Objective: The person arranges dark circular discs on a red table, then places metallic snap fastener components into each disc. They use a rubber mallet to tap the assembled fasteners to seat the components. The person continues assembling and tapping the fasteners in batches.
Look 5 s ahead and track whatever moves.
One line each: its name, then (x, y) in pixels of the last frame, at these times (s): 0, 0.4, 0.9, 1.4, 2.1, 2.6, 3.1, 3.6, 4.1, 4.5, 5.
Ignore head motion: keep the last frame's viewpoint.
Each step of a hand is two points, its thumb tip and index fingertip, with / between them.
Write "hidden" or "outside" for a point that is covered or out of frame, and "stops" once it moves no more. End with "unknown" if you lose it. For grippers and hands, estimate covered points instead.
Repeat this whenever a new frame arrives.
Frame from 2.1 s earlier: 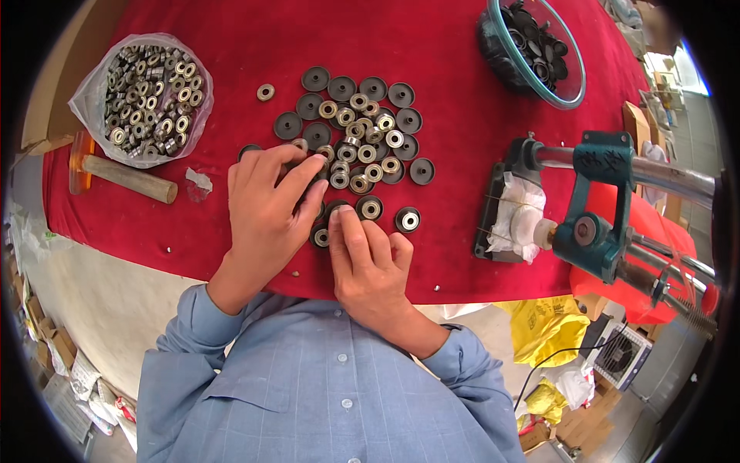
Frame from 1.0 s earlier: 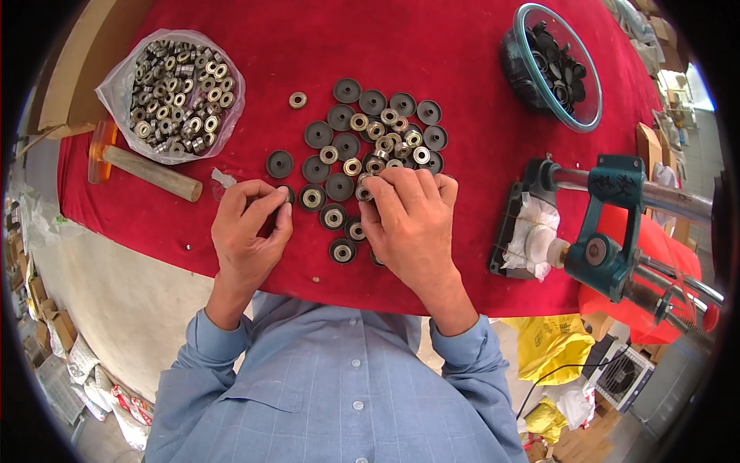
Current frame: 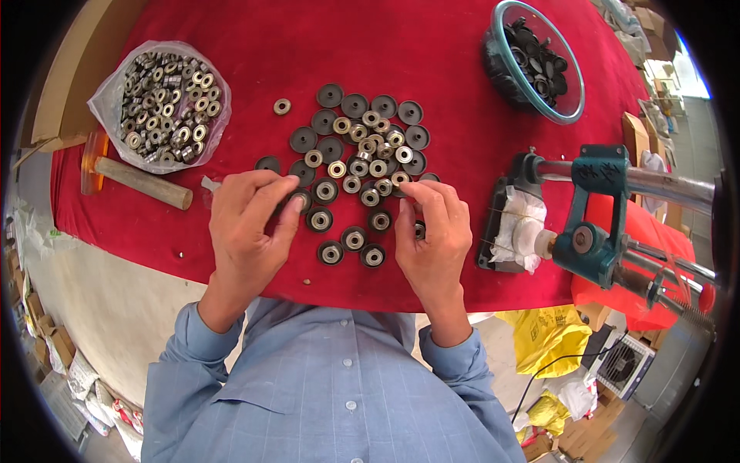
left hand: (292, 205)/(296, 182) (359, 211)/(365, 186) (356, 205)/(363, 179) (355, 223)/(370, 191) (355, 232)/(369, 194) (356, 230)/(371, 191) (325, 219)/(333, 188) (331, 216)/(347, 186) (337, 199)/(343, 186) (265, 183)/(265, 167) (260, 189)/(266, 171)
right hand: (404, 207)/(404, 184) (389, 207)/(383, 180) (384, 202)/(385, 182) (433, 201)/(442, 188) (430, 210)/(431, 190) (433, 209)/(431, 182) (409, 208)/(406, 182) (396, 216)/(398, 192) (402, 206)/(399, 181) (372, 195)/(365, 167) (348, 185)/(335, 169)

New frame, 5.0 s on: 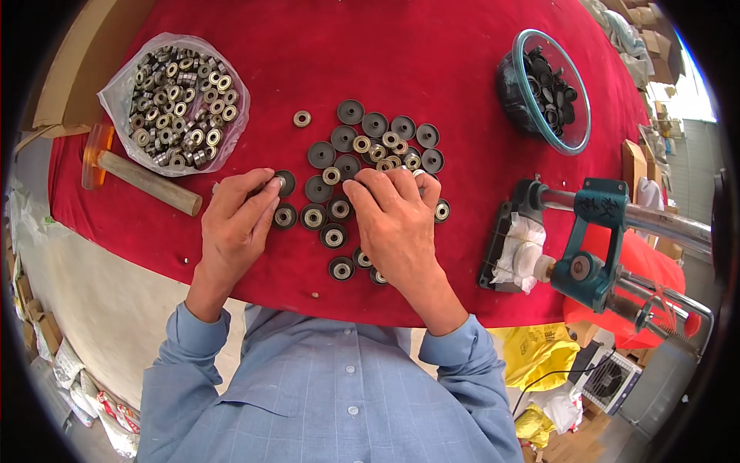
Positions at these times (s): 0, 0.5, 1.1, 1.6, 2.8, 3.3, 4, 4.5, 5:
silver metal ring: (302, 118) (302, 118) (302, 118) (302, 118) (302, 118) (300, 120) (319, 155) hidden hidden
left hand: (272, 200)/(280, 182) (275, 214)/(295, 185) (322, 196)/(327, 175) (310, 200)/(315, 187) (317, 233)/(328, 203) (292, 135)/(300, 117) (314, 167)/(320, 153) (312, 194)/(321, 164) (313, 196)/(324, 165)
right hand: (361, 202)/(351, 186) (362, 179)/(357, 160) (363, 196)/(354, 167) (364, 153)/(358, 135) (353, 169)/(350, 148) (394, 144)/(395, 122) (385, 133)/(390, 126) (370, 132)/(369, 126) (377, 155)/(362, 131)

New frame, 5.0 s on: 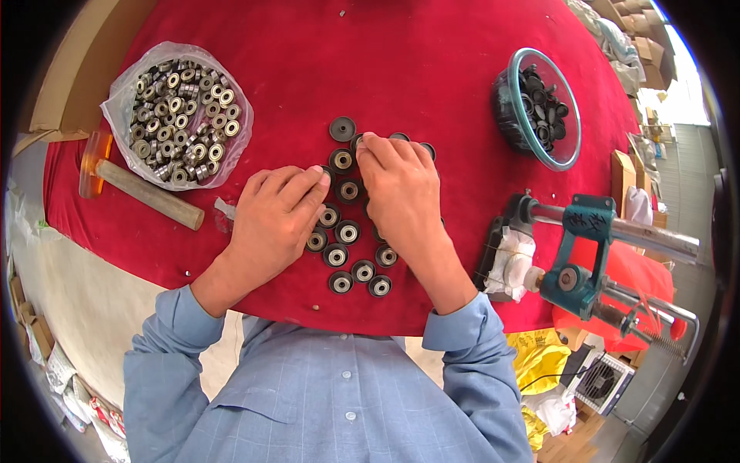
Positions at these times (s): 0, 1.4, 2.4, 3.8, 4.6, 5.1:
left hand: (313, 211)/(324, 181) (358, 194)/(375, 177) (329, 140)/(337, 124) (317, 142)/(347, 126) (381, 160)/(393, 151) (381, 130)/(390, 124)
right hand: (375, 172)/(361, 148) (423, 158)/(424, 150) (424, 174)/(424, 156) (425, 181)/(430, 177) (421, 192)/(422, 175) (415, 192)/(419, 176)

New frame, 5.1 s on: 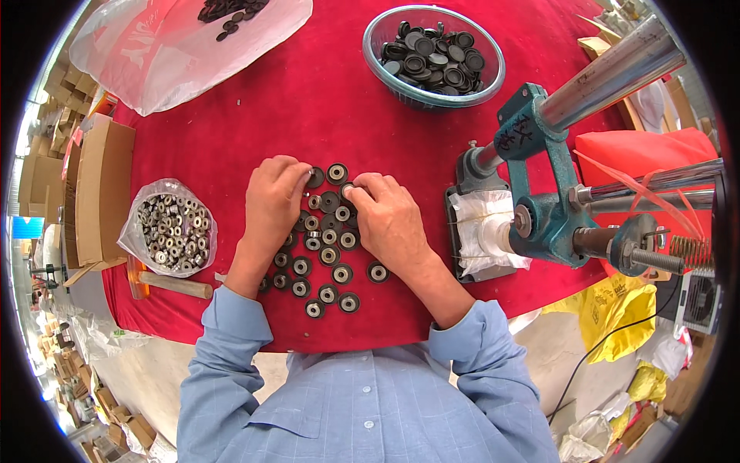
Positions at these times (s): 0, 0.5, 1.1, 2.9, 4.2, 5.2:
left hand: (302, 174)/(305, 165) (307, 189)/(313, 178) (310, 192)/(317, 176) (299, 232)/(298, 216) (306, 228)/(302, 213) (305, 232)/(307, 219)
right hand: (359, 207)/(351, 193) (363, 201)/(353, 191) (358, 221)/(348, 205) (363, 245)/(361, 232) (340, 231)/(330, 214) (344, 208)/(335, 203)

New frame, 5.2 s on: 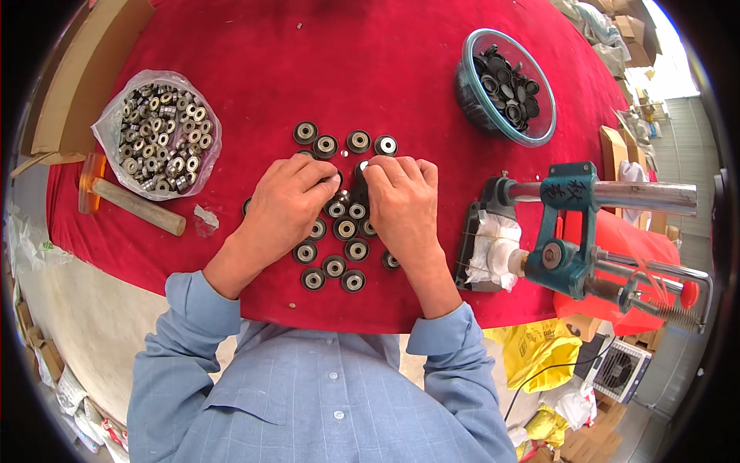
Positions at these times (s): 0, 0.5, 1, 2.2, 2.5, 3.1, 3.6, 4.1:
left hand: (325, 192)/(333, 179) (319, 200)/(335, 181) (321, 201)/(339, 181) (344, 216)/(349, 205) (346, 208)/(352, 188) (346, 215)/(356, 193) (346, 220)/(353, 198) (339, 224)/(350, 201)
right hand: (373, 183)/(369, 174) (373, 183)/(371, 175) (371, 185)/(370, 176) (377, 202)/(373, 195) (382, 201)/(376, 190) (382, 210)/(379, 197) stops

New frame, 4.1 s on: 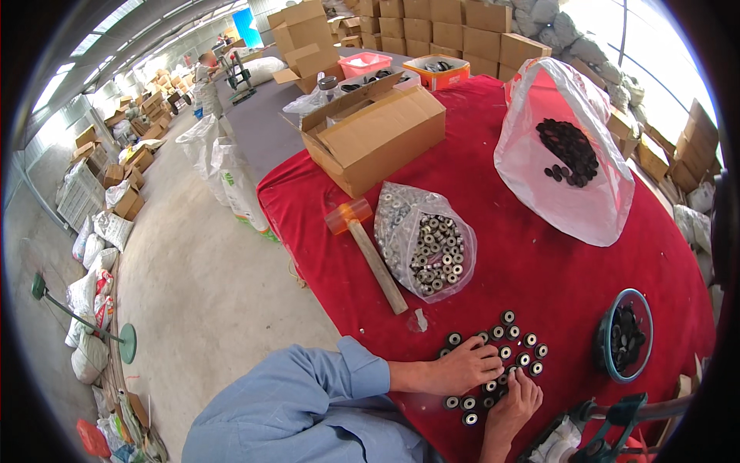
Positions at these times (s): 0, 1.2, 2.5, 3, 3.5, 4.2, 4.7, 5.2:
dark round disc: hidden (453, 335) (457, 336) (470, 340) stops
dark round disc: (473, 415) (473, 415) (473, 415) (473, 415) (473, 415) (488, 407) (497, 397) (497, 397)
left hand: (482, 380)/(499, 370) (475, 376)/(496, 368) (443, 405)/(468, 340) (476, 366)/(491, 310) (504, 340)/(525, 321) (438, 389)/(465, 337) (445, 382)/(464, 341) (382, 294)/(375, 292)
right hand: (510, 390)/(512, 376) (508, 389)/(515, 379) (524, 408)/(528, 401) (553, 375)/(555, 368) (547, 349)/(547, 342) (468, 428)/(471, 419) (471, 419)/(477, 410) (449, 384)/(462, 363)

